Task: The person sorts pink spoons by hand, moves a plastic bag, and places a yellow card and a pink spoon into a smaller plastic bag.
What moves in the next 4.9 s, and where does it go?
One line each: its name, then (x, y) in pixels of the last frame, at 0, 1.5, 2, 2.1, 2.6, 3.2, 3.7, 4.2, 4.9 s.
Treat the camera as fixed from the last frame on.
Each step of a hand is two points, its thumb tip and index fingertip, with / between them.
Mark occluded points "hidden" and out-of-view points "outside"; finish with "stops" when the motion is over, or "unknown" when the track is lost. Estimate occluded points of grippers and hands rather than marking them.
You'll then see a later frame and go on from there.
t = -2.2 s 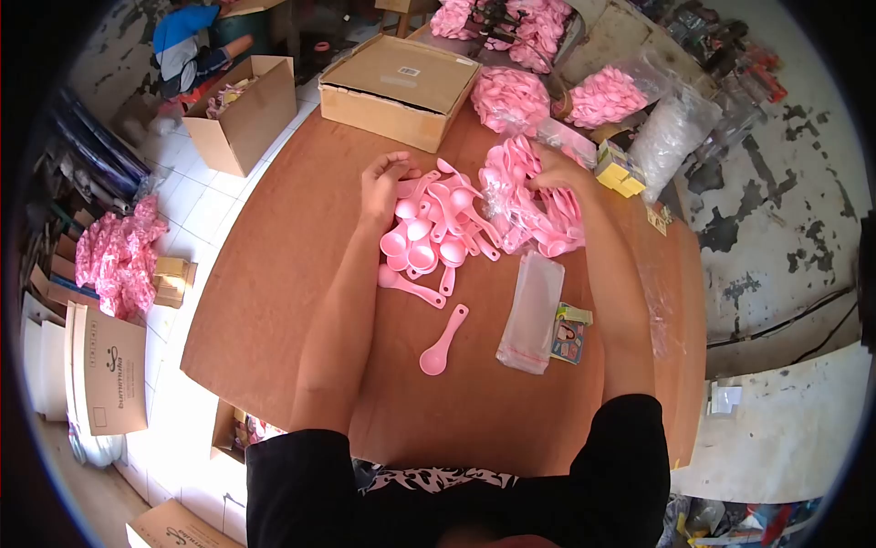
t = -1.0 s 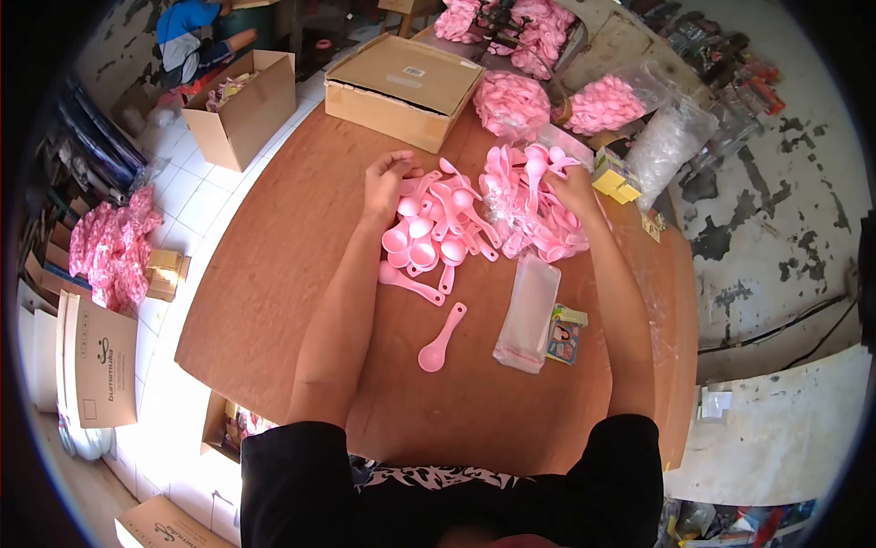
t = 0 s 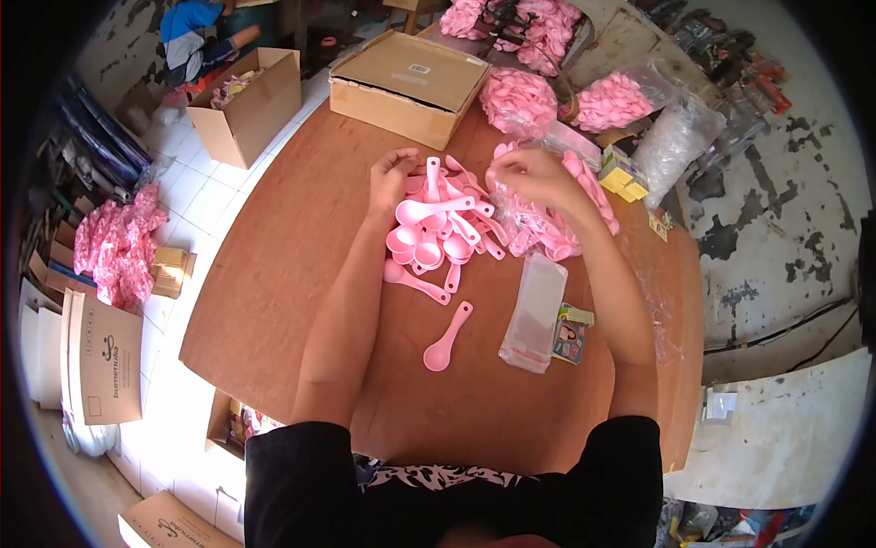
bunch of pink spoons: hidden (574, 167) (576, 169) (561, 181) (548, 183) (461, 178) (443, 196) stops
bunch of pink spoons: hidden hidden hidden hidden hidden hidden hidden (515, 158) (576, 160)
right hand: (490, 176)/(494, 173) (557, 169)/(576, 146) (578, 177)/(575, 150) (560, 195)/(557, 164) (547, 199)/(555, 181) (448, 194)/(458, 181) (521, 170)/(529, 159) (503, 168)/(535, 153) (567, 146)/(563, 144)

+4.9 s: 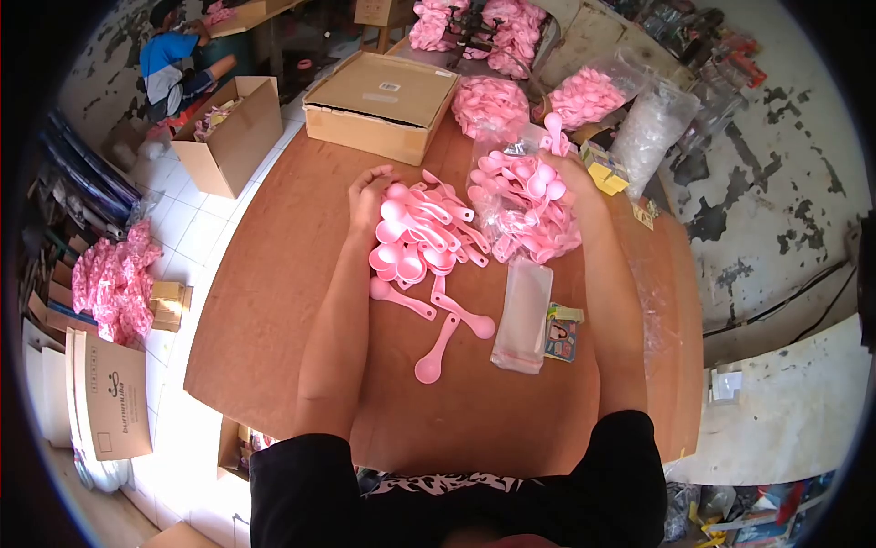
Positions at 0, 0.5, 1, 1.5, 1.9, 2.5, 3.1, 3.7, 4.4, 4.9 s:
bunch of pink spoons: (550, 160) (457, 173) (414, 187) (417, 196) (417, 196) (417, 196) (417, 196) hidden hidden hidden
bunch of pink spoons: hidden hidden hidden hidden (516, 178) (536, 167) (531, 158) (441, 180) (426, 190) (426, 190)
right hand: (538, 148)/(534, 146) (439, 154)/(437, 154) (414, 195)/(427, 189) (521, 180)/(538, 168) (512, 205)/(534, 172) (532, 167)/(534, 160) (536, 137)/(523, 144) (440, 175)/(445, 178) outside/(656, 526) (547, 210)/(547, 205)

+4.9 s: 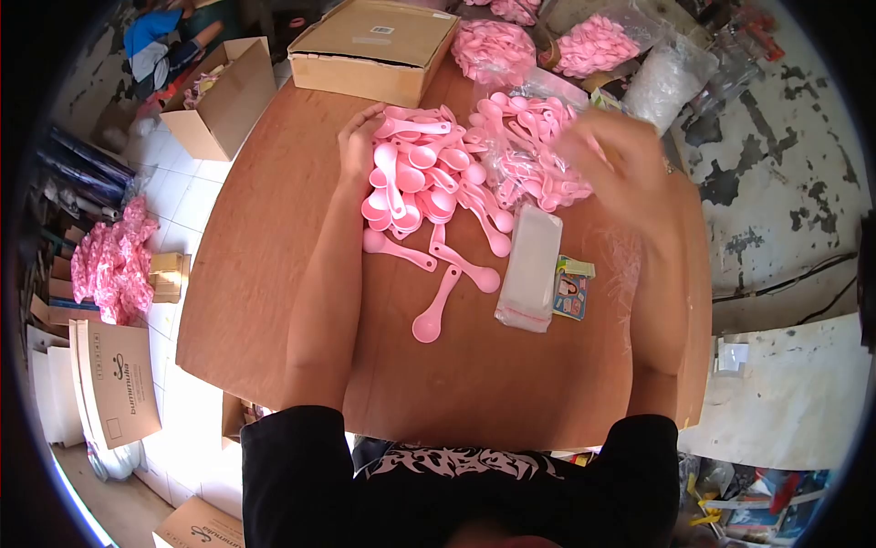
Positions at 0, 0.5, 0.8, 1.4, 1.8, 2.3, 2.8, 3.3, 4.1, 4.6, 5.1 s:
bunch of pink spoons: hidden hidden (528, 151) (565, 114) (457, 140) (430, 154) (430, 154) (430, 154) (430, 154) hidden hidden
bunch of pink spoons: hidden hidden hidden hidden hidden hidden hidden (491, 120) (532, 101) (424, 102) (409, 136)
right hand: (563, 146)/(564, 141) (533, 177)/(523, 153) (531, 161)/(534, 144) (571, 92)/(564, 90) (447, 116)/(442, 116) (438, 111)/(447, 116) (497, 132)/(499, 105) (492, 137)/(504, 106) (519, 82)/(520, 79) (429, 117)/(436, 106) (437, 120)/(442, 96)

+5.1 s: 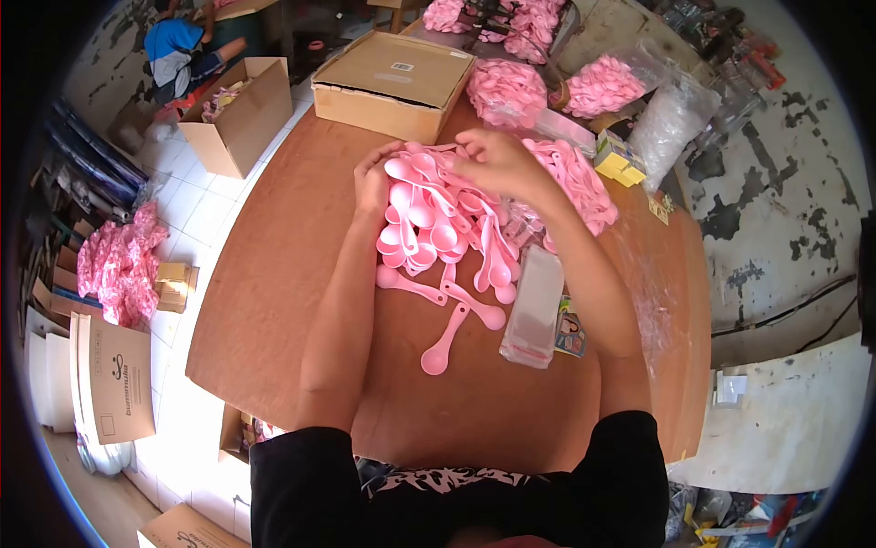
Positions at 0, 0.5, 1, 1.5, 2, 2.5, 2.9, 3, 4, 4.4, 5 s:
bunch of pink spoons: hidden hidden (509, 154) (502, 158) (518, 130) (511, 141) (464, 156) (466, 154) hidden hidden hidden
bunch of pink spoons: hidden hidden hidden hidden hidden hidden hidden hidden hidden (534, 174) (561, 133)
right hand: (454, 165)/(459, 140) (545, 178)/(555, 176) (519, 161)/(519, 133) (520, 173)/(513, 146) (521, 141)/(522, 119) (509, 129)/(503, 129) (448, 145)/(462, 154) (450, 140)/(463, 151) (557, 203)/(533, 171) (536, 189)/(525, 163) (549, 129)/(554, 118)

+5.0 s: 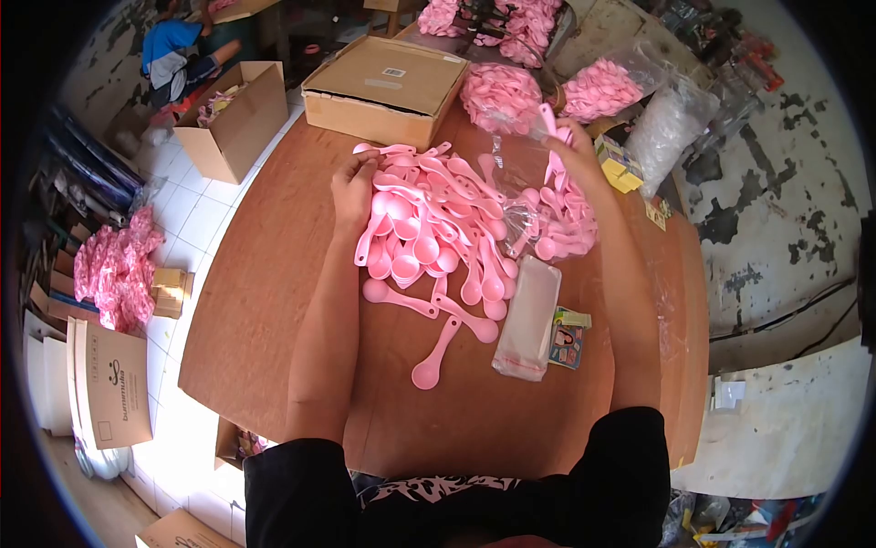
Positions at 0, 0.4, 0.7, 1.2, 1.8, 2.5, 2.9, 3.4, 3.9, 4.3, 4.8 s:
bunch of pink spoons: (556, 140) (528, 152) (450, 167) (439, 157) hidden hidden hidden hidden hidden hidden hidden
bunch of pink spoons: hidden hidden hidden hidden hidden hidden (550, 183) (548, 180) (537, 175) (539, 180) (531, 141)
right hand: (544, 136)/(549, 125) (502, 115)/(503, 116) (406, 144)/(417, 146) (415, 127)/(435, 137) (537, 175)/(541, 161) (535, 181)/(531, 161) (556, 180)/(547, 170) (560, 204)/(546, 160) (558, 189)/(540, 150) (551, 191)/(545, 181) (519, 151)/(517, 152)

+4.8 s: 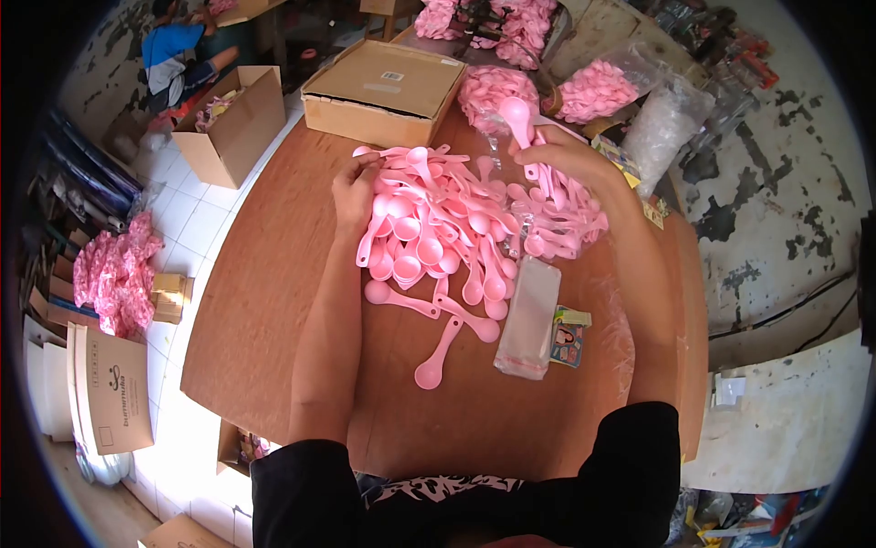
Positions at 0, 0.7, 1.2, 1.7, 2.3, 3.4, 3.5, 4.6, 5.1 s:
bunch of pink spoons: (530, 142) (449, 185) hidden hidden hidden hidden hidden hidden hidden
bunch of pink spoons: hidden hidden hidden (510, 182) (510, 180) (443, 165) (431, 166) (414, 177) (414, 177)
right hand: (517, 152)/(516, 153) (412, 148)/(440, 144) (520, 187)/(509, 174) (514, 192)/(499, 171) (512, 198)/(512, 163) (460, 182)/(438, 148) (458, 180)/(434, 143) (547, 174)/(547, 171) (542, 170)/(541, 163)

